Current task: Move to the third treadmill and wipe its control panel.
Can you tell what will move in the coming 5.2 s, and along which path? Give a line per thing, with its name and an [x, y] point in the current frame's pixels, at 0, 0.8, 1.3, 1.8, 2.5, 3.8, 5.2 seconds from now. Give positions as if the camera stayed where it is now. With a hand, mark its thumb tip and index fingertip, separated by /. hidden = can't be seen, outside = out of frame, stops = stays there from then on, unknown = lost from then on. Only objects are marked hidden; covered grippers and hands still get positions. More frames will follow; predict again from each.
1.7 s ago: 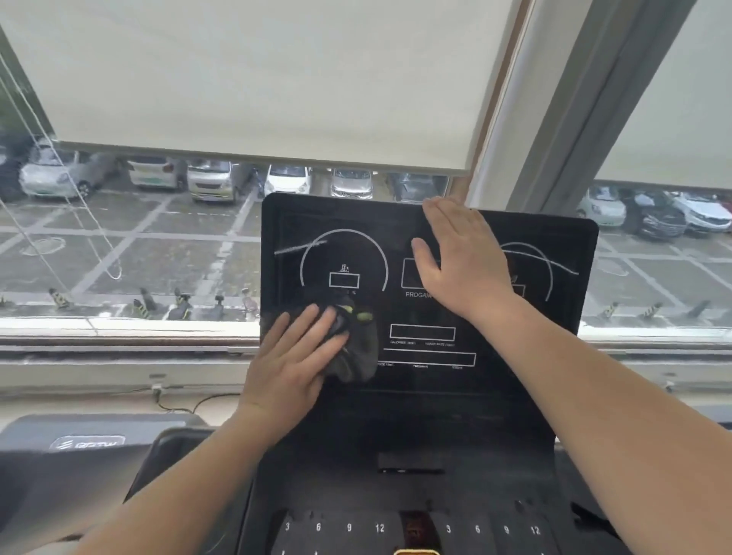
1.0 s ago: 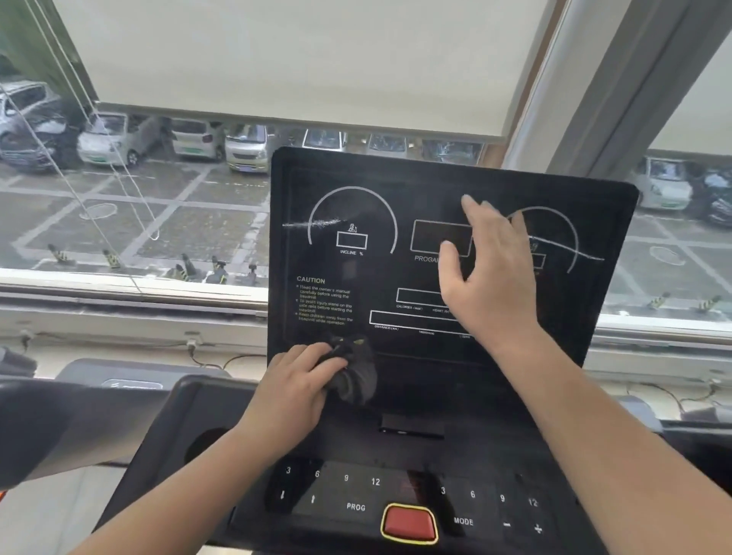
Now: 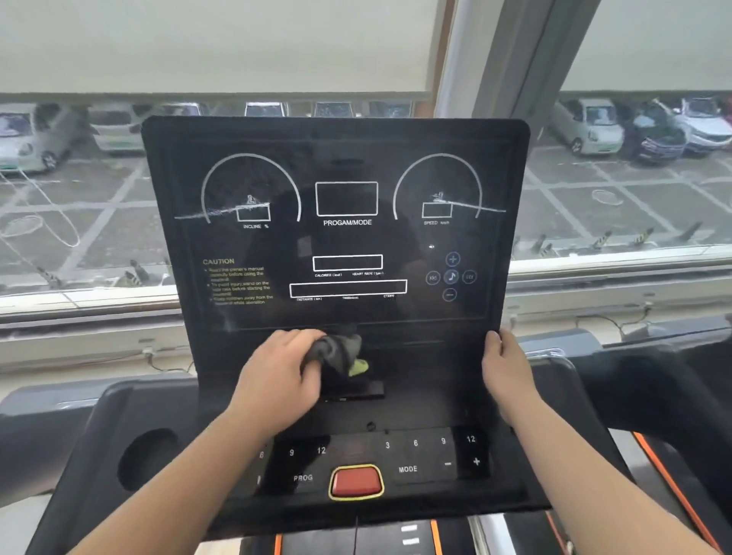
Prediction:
dark gray and green rag: [332, 356] [470, 353] [426, 349] [296, 354] [247, 306] [327, 444] [505, 441]
left hand: [311, 361]/[323, 341] [448, 361]/[454, 345] [410, 351]/[411, 343] [277, 363]/[284, 347] [240, 341]/[245, 301] [308, 441]/[309, 424] [487, 440]/[494, 422]
right hand: [494, 334]/[482, 333] [490, 339]/[484, 334] [492, 335]/[485, 342] [373, 353]/[363, 346] [328, 350]/[315, 354] [477, 402]/[495, 383] [543, 414]/[520, 395]

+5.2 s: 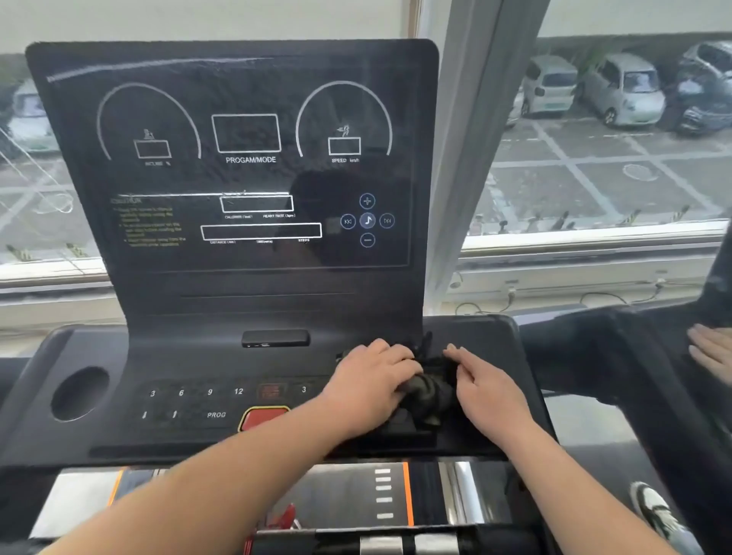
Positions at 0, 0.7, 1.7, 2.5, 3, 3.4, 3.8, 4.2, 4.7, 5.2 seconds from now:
dark gray and green rag: [421, 389] [404, 352] [415, 450] [406, 425] [341, 312] [274, 328] [176, 339] [136, 330] [238, 287] [367, 288]
left hand: [402, 387]/[413, 372] [386, 368]/[396, 341] [392, 447]/[403, 436] [387, 450]/[399, 421] [317, 315]/[336, 292] [254, 328]/[273, 310] [158, 333]/[175, 318] [119, 338]/[127, 317] [213, 294]/[228, 273] [345, 297]/[357, 275]
right hand: [462, 364]/[445, 347] [455, 379]/[440, 352] [443, 369]/[436, 353] [431, 363]/[424, 357] [392, 315]/[386, 302] [336, 316]/[320, 308] [286, 316]/[275, 309] [240, 316]/[226, 310] [304, 317]/[284, 310] [406, 312]/[390, 302]

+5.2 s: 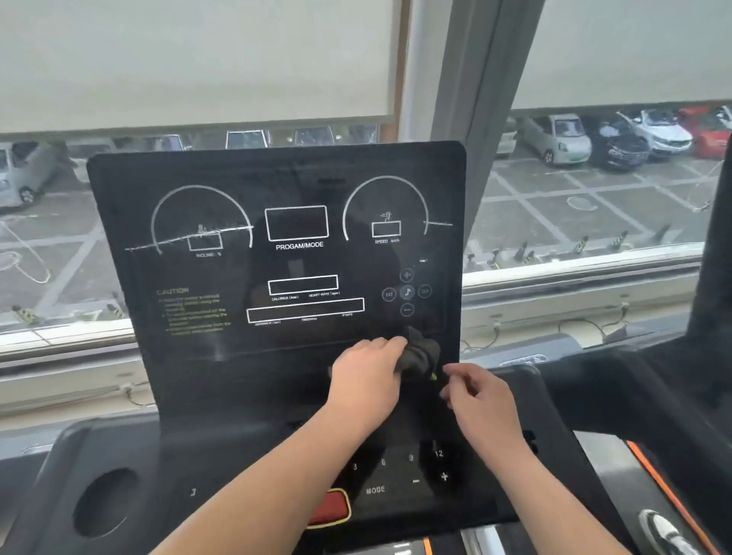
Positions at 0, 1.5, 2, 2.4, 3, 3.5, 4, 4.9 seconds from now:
dark gray and green rag: [413, 357] [464, 321] [461, 469] [397, 477] [189, 479] [197, 443] [177, 434] [443, 216]
left hand: [393, 368]/[400, 344] [438, 361]/[461, 323] [447, 501]/[470, 470] [373, 464]/[395, 436] [152, 494]/[181, 450] [173, 503]/[188, 446] [164, 405]/[189, 396] [260, 226]/[264, 213]
right hand: [454, 378]/[440, 370] [504, 301]/[492, 300] [483, 378]/[468, 372] [460, 397]/[447, 387] [286, 426]/[268, 428] [274, 427]/[258, 428] [168, 430]/[174, 422] [438, 215]/[458, 202]

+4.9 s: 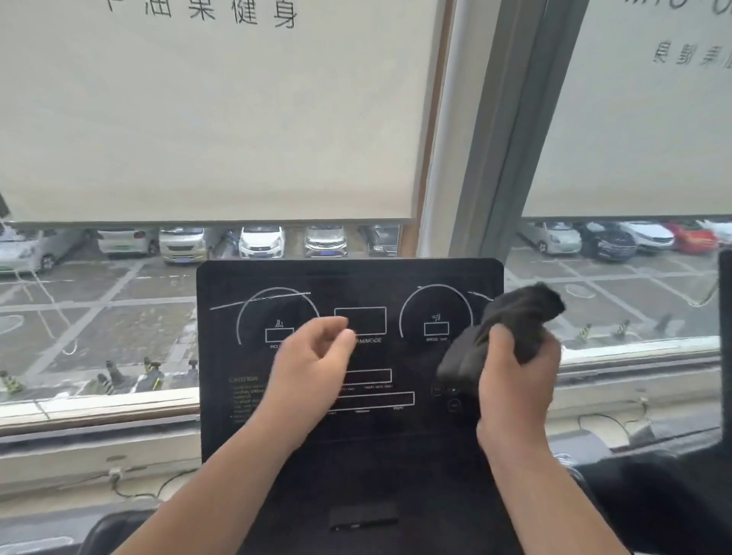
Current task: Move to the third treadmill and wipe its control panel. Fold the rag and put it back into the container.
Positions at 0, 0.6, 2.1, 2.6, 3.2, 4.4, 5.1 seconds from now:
dark gray and green rag: [503, 330] [374, 269] outside outside hidden hidden hidden
left hand: [350, 331]/[351, 318] [191, 365]/[190, 342] outside outside unknown
right hand: [500, 329]/[516, 318] [336, 293]/[361, 274] outside outside unknown

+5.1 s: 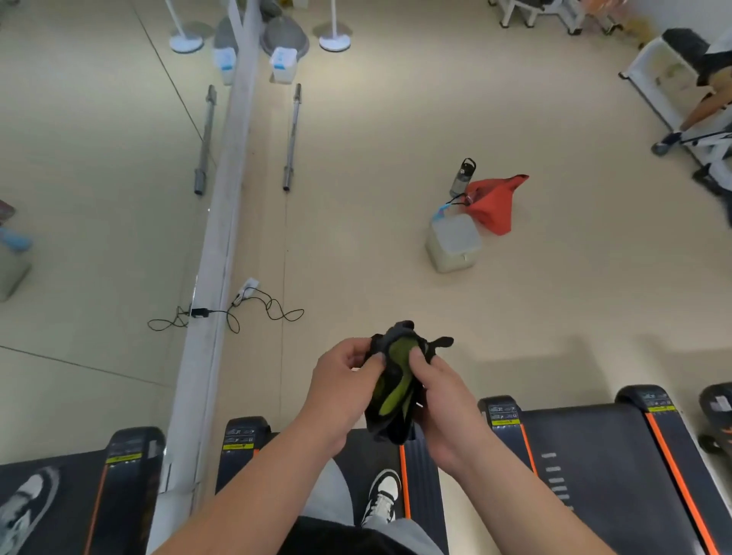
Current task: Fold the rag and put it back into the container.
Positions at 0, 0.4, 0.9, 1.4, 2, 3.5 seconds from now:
dark gray and green rag: [397, 381] [350, 282] [368, 228] [453, 195] [477, 151] [458, 228]
left hand: [383, 356]/[386, 345] [344, 244]/[344, 264] [380, 239]/[368, 230] [426, 191]/[431, 195] [459, 134]/[457, 136] [465, 213]/[466, 212]
right hand: [410, 352]/[392, 350] [375, 247]/[348, 259] [372, 219]/[361, 229] [474, 197]/[470, 196] [503, 168]/[503, 164] [473, 242]/[474, 241]

